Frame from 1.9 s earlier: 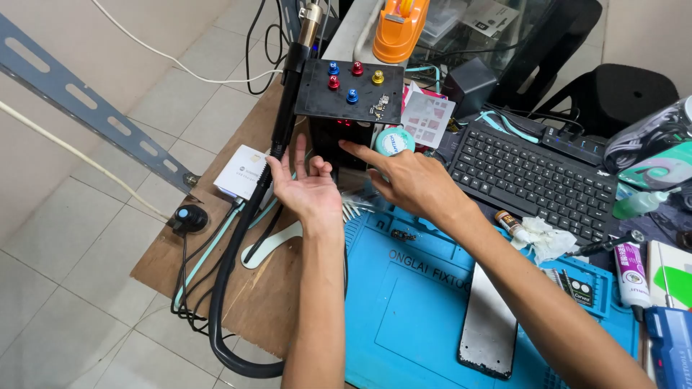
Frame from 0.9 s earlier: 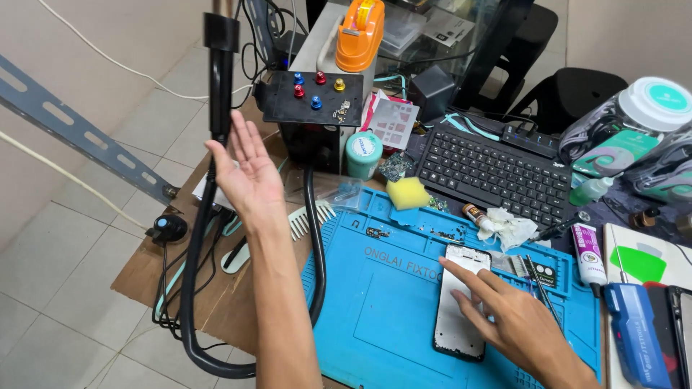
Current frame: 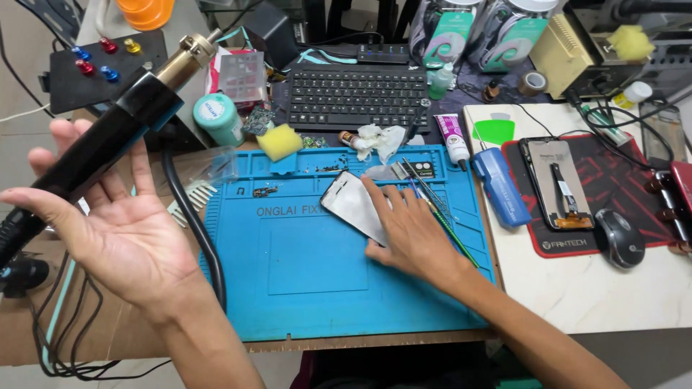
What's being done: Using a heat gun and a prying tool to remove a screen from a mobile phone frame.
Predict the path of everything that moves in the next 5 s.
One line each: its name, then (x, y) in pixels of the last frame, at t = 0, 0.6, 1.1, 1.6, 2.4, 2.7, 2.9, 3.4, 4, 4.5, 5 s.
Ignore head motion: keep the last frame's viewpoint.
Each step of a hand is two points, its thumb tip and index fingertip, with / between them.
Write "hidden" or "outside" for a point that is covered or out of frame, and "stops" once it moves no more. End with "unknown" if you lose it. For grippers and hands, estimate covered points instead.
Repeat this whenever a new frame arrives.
black heat gun with hose: (110, 135) (254, 165) (266, 169) (257, 175) (262, 188) (281, 163) (263, 141) (314, 129) (377, 121) (369, 115) (380, 122)
phone frame with silver plate: (362, 209) (374, 216) (374, 216) (374, 216) (374, 216) (374, 216) (374, 216) (367, 201) (383, 181) stops
bunch of thin tools (brush, tweezers, knife): (429, 201) (430, 188) (452, 172) (438, 192) (472, 150) stops
left hand: (22, 203)/(43, 155) (179, 198)/(210, 163) (196, 194)/(227, 166) (187, 199)/(218, 170) (170, 199)/(225, 169) (198, 159)/(249, 137) (184, 112)/(234, 103) (326, 72)/(320, 115) (408, 83)/(390, 130) (402, 73)/(396, 122) (409, 82)/(403, 131)
right hand: (370, 246)/(364, 176) (426, 197)/(435, 176) (459, 186)/(459, 171) (437, 208)/(446, 197) (449, 142)/(392, 150) (432, 133)/(381, 148) (382, 242)/(395, 194) (401, 213)/(377, 167) (450, 157)/(436, 148) (449, 155)/(441, 148) (457, 154)/(450, 147)

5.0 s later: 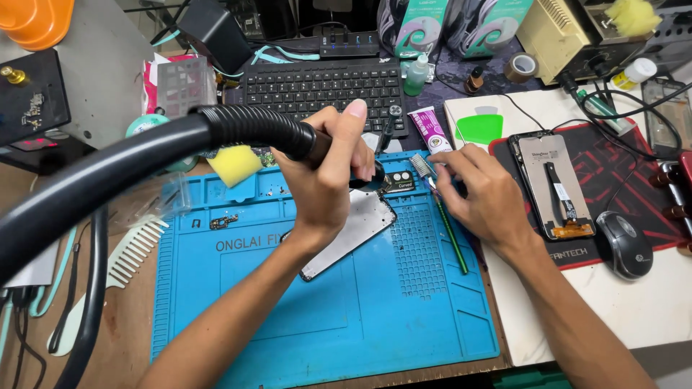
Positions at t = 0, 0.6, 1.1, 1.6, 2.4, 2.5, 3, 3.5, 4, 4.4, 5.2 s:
black heat gun with hose: (333, 155) (335, 154) (294, 170) (299, 178) (310, 190) (310, 190) (302, 183) (298, 183) (306, 187) (312, 191) (301, 185)
left hand: (362, 106)/(360, 168) (366, 106)/(359, 168) (295, 121)/(305, 174) (296, 135)/(311, 186) (307, 147)/(321, 198) (307, 148)/(322, 198) (294, 145)/(310, 190) (291, 144)/(306, 189) (300, 146)/(315, 194) (305, 150)/(319, 199) (297, 146)/(313, 193)
right hand: (439, 167)/(430, 161) (438, 165)/(433, 158) (421, 169)/(414, 162) (436, 164)/(431, 158) (464, 143)/(458, 141) (468, 139)/(464, 138) (473, 138)/(469, 139) (473, 139)/(470, 139) (470, 139)/(468, 140) stops

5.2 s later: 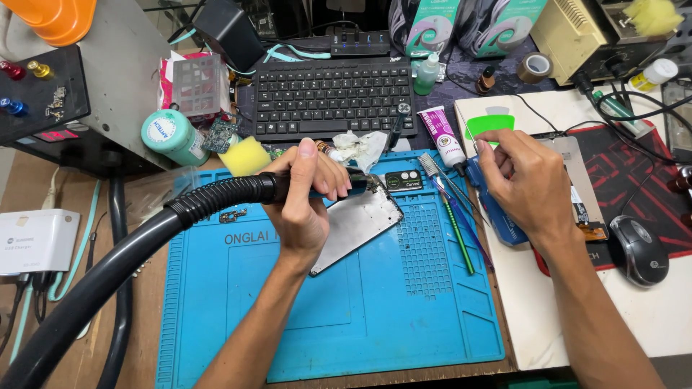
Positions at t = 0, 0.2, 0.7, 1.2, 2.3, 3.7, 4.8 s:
left hand: (310, 146)/(325, 193) (310, 147)/(326, 192) (305, 144)/(320, 191) (307, 145)/(321, 193) (288, 139)/(308, 190) (296, 140)/(313, 190) (300, 142)/(317, 194)

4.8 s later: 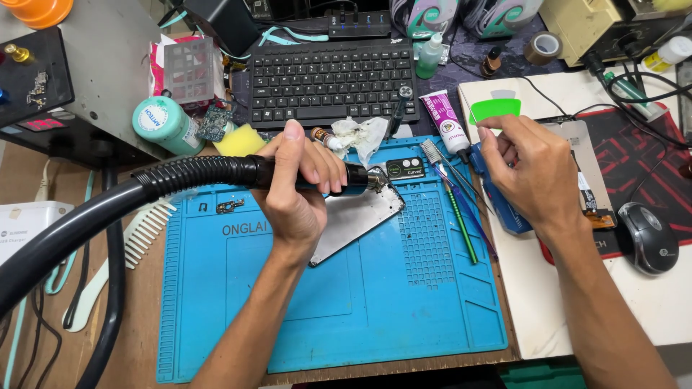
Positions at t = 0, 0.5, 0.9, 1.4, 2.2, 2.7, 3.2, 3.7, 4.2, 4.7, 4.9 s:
black heat gun with hose: (311, 176) (309, 173) (304, 172) (305, 174) (307, 173) (308, 173) (289, 162) (262, 151) (268, 149) (273, 149) (274, 149)
left hand: (295, 128)/(314, 184) (292, 127)/(311, 179) (291, 129)/(309, 180) (296, 132)/(315, 185) (301, 133)/(317, 185) (298, 131)/(317, 184) (276, 121)/(298, 171) (231, 109)/(270, 153) (248, 109)/(277, 149) (255, 109)/(284, 150) (255, 109)/(284, 149)

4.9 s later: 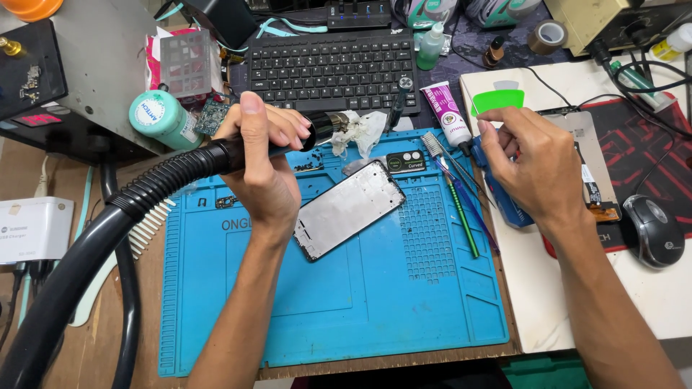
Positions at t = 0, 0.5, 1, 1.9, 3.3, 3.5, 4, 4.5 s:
black heat gun with hose: (270, 142) (273, 142) (300, 158) (312, 159) (306, 168) (278, 191) outside outside
left hand: (250, 101)/(281, 142) (251, 102)/(282, 143) (284, 111)/(305, 166) (308, 116)/(326, 170) (237, 113)/(282, 179) (189, 153)/(262, 202) unknown
right hand: (484, 123)/(484, 123) (484, 123)/(484, 124) (483, 124)/(484, 124) (483, 125)/(483, 124) (500, 153)/(399, 152) (453, 156)/(402, 164) (270, 278)/(305, 280) (101, 375)/(77, 384)

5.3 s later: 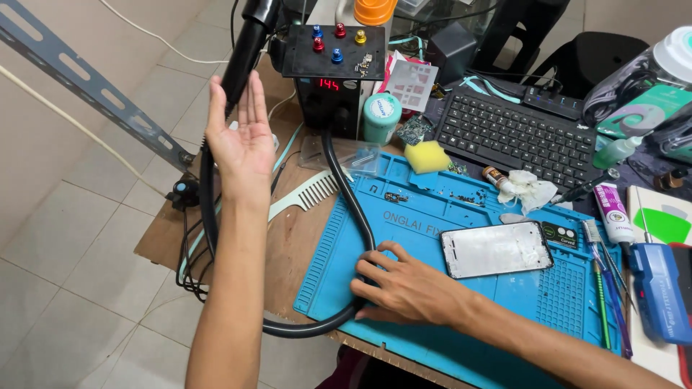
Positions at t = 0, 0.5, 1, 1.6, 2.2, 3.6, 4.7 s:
black heat gun with hose: (244, 54) (275, 61) (275, 67) stops
phone frame with silver plate: (495, 250) (495, 250) (495, 250) (492, 250) (510, 241) (499, 165) (505, 175)
blue rotary glue remover tool: (661, 292) (661, 292) (661, 292) (661, 292) (661, 292) (646, 251) (601, 280)
left hand: (215, 87)/(221, 76) (259, 86)/(253, 75) (256, 106)/(273, 116) (312, 134)/(325, 140) (539, 226)/(537, 204) (487, 128)/(542, 125) (501, 130)/(538, 140)
right hand: (354, 315)/(366, 291) (354, 325)/(365, 298) (450, 293)/(441, 232) (483, 281)/(487, 234) (512, 282)/(533, 221) (634, 259)/(620, 217) (578, 291)/(586, 253)

